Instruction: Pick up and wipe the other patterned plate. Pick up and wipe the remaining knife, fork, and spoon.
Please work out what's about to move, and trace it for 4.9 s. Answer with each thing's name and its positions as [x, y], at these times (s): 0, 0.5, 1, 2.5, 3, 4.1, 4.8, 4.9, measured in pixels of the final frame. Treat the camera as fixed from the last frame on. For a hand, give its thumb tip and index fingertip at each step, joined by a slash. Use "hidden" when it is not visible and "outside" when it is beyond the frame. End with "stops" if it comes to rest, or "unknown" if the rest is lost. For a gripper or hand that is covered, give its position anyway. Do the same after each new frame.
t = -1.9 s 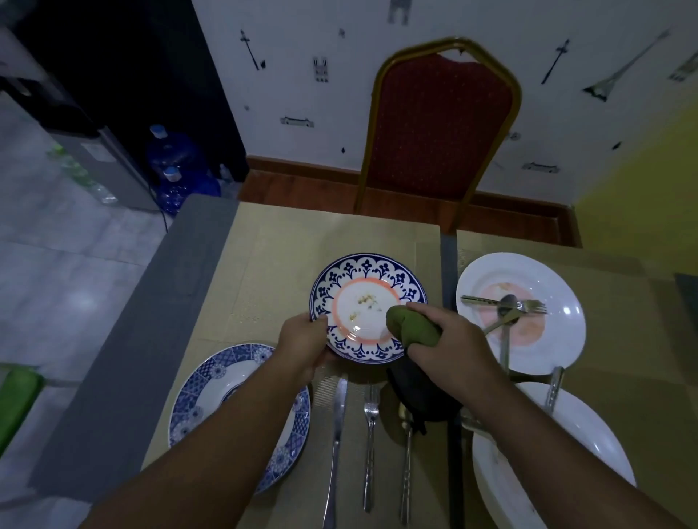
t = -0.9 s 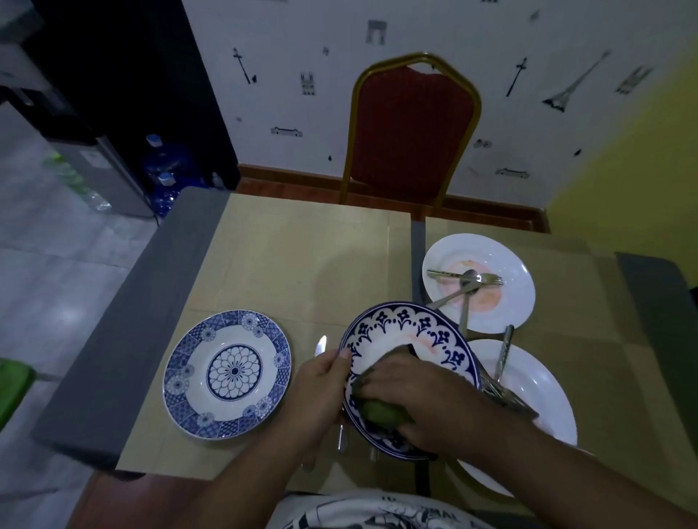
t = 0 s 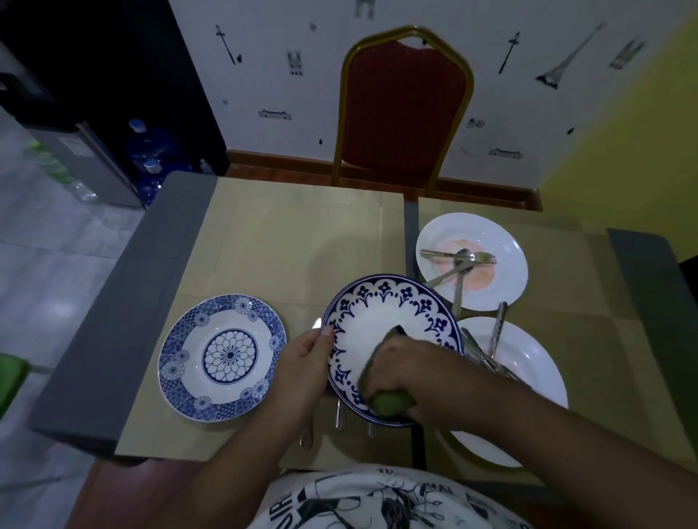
white plate with navy patterned rim: [392, 348] [395, 361] [390, 352] [279, 254] [250, 240] stops
green and black cloth: [389, 395] [387, 350] [371, 398] [350, 279] [310, 276] [425, 337] [565, 417] [567, 419]
left hand: [330, 325]/[349, 332] [340, 339]/[360, 344] [335, 333]/[354, 338] [227, 261]/[243, 265] [210, 250]/[221, 256] [319, 293]/[339, 305] [471, 356]/[466, 349] [471, 361]/[473, 352]
right hand: [399, 402]/[361, 392] [385, 355]/[362, 334] [375, 410]/[351, 385] [353, 277]/[335, 251] [316, 277]/[298, 253] [430, 339]/[414, 304] [565, 418]/[554, 382] [566, 420]/[555, 382]

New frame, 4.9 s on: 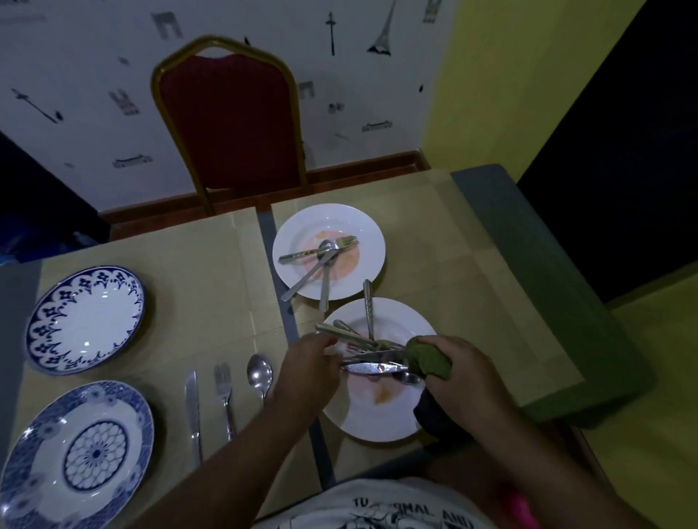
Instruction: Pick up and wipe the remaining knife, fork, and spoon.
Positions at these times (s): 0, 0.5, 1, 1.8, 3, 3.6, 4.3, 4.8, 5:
green and black cloth: [430, 373] [420, 375] [404, 350] [356, 388] [335, 375] [235, 356] [218, 308] [218, 316] [214, 314]
silver table knife: [373, 356] [350, 362] [332, 382] [332, 381] [281, 381] [214, 376] [197, 307] [184, 311] [181, 311]
left hand: [341, 353]/[342, 342] [337, 366]/[343, 364] [321, 391]/[333, 388] [329, 387]/[332, 374] [271, 366]/[277, 354] [209, 360]/[212, 356] [186, 303]/[187, 297] [188, 334]/[182, 304] [185, 333]/[178, 303]
right hand: [430, 374]/[413, 343] [420, 378]/[410, 337] [411, 355]/[394, 320] [363, 396]/[341, 362] [340, 382]/[311, 339] [246, 365]/[211, 336] [215, 319]/[210, 288] [228, 332]/[209, 297] [226, 327]/[203, 295]

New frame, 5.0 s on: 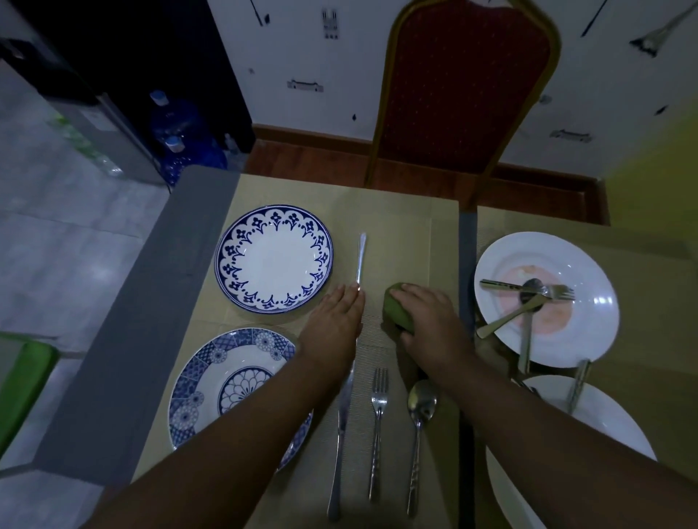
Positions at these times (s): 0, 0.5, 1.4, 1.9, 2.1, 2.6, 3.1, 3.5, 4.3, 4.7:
green and black cloth: [397, 314] [462, 395] outside outside outside [634, 499] [639, 506] [584, 479] [574, 487] [494, 471]
silver fork: hidden hidden [553, 429] [552, 414] [570, 454] [543, 494] [530, 479] [531, 467] [494, 466] [429, 456]
left hand: [359, 319]/[362, 283] [409, 382]/[412, 343] [535, 429]/[543, 419] [547, 422]/[555, 412] [571, 466]/[584, 472] [552, 493]/[574, 502] [543, 496]/[546, 477] [539, 477]/[553, 480] [517, 451]/[524, 447] [454, 449]/[433, 430]
right hand: [404, 334]/[393, 289] [457, 423]/[456, 357] outside/[666, 500] outside/[673, 495] outside/[652, 490] [620, 527]/[638, 465] outside/[645, 468] [585, 503]/[577, 448] [567, 503]/[564, 440] [503, 494]/[479, 433]

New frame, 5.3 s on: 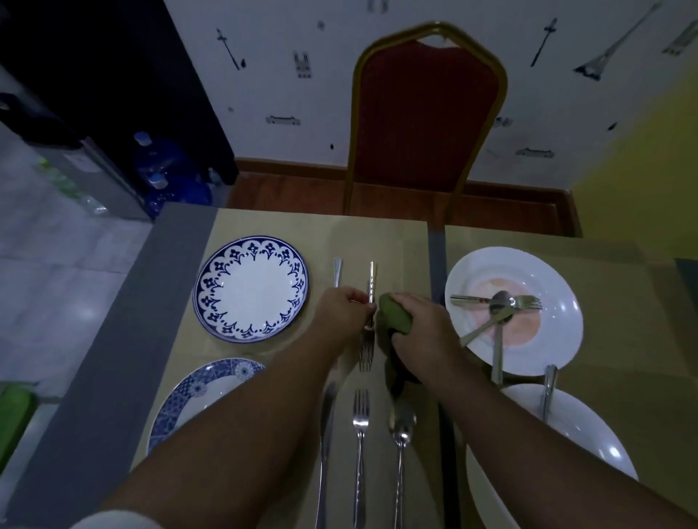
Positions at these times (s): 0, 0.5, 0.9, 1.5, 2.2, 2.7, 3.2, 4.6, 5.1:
green and black cloth: [393, 327] [386, 324] [381, 327] [455, 425] [635, 512] [654, 523] [597, 506] [598, 495] [626, 501]
silver spoon: hidden hidden hidden hidden [563, 464] [567, 461] [567, 517] [542, 517] [538, 496]
left hand: [375, 306]/[371, 304] [360, 345]/[364, 309] [366, 338]/[363, 301] [403, 422]/[404, 383] [530, 448]/[535, 427] [526, 437]/[532, 435] [530, 508]/[544, 509] [519, 520]/[540, 520] [538, 495]/[540, 493]
right hand: [401, 336]/[390, 294] [390, 334]/[386, 294] [388, 337]/[382, 299] [452, 447]/[451, 386] outside/[623, 464] outside/[648, 475] outside/[579, 472] [609, 508]/[575, 460] [633, 511]/[605, 462]

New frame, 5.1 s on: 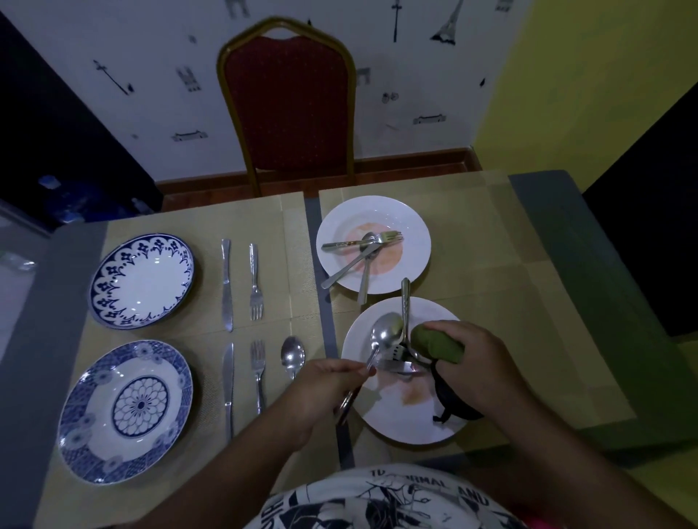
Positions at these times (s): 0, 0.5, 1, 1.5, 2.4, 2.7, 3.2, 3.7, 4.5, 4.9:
green and black cloth: [437, 354] [386, 360] [342, 330] [325, 301] [378, 329] [436, 344] [457, 381] [468, 383] [504, 350] [494, 342]
silver spoon: [366, 368] [330, 355] [296, 318] [286, 282] stops
silver table knife: [420, 369] [420, 369] [420, 369] [420, 369] [420, 369] [420, 369] [420, 369] [420, 369] [444, 368] [430, 374]
left hand: [370, 368]/[377, 369] [332, 348]/[328, 339] [294, 311]/[294, 305] [282, 276]/[279, 267] [303, 336]/[305, 306] [374, 389]/[375, 355] [390, 419]/[394, 382] [401, 417]/[400, 384] [450, 357]/[441, 374] [436, 375]/[435, 383]
right hand: [445, 361]/[419, 330] [392, 365]/[360, 331] [350, 336]/[319, 304] [336, 307]/[307, 278] [396, 347]/[363, 303] [445, 364]/[422, 318] [470, 399]/[443, 348] [481, 403]/[452, 351] [515, 362]/[479, 332] [510, 355]/[470, 321]

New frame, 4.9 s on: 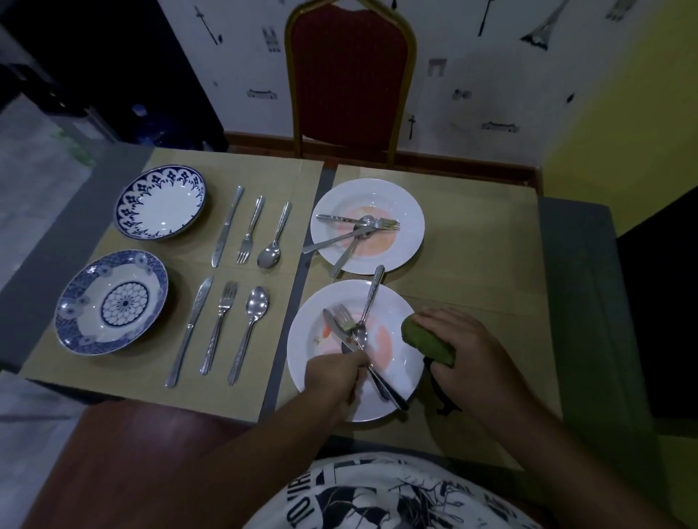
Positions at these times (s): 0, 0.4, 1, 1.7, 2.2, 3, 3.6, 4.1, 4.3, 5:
green and black cloth: [429, 346] [409, 350] [363, 359] [395, 330] [373, 342] [392, 353] [495, 370] [513, 375] [508, 375] [497, 374]
silver table knife: [363, 358] [347, 347] [339, 382] [328, 374] [331, 373] [338, 362] [448, 364] [470, 367] [469, 369] [455, 369]
left hand: [370, 361]/[366, 368] [352, 348]/[348, 357] [342, 365]/[355, 372] [322, 376]/[330, 376] [330, 374]/[337, 372] [333, 373]/[345, 366] [449, 371]/[448, 367] [473, 370]/[469, 370] [466, 375]/[463, 368] [447, 392]/[453, 350]
right hand: [441, 364]/[411, 317] [422, 369]/[392, 321] [376, 374]/[346, 331] [398, 340]/[383, 298] [383, 355]/[359, 317] [397, 367]/[378, 321] [494, 387]/[489, 333] [517, 394]/[507, 345] [509, 394]/[501, 346] [497, 396]/[491, 349]

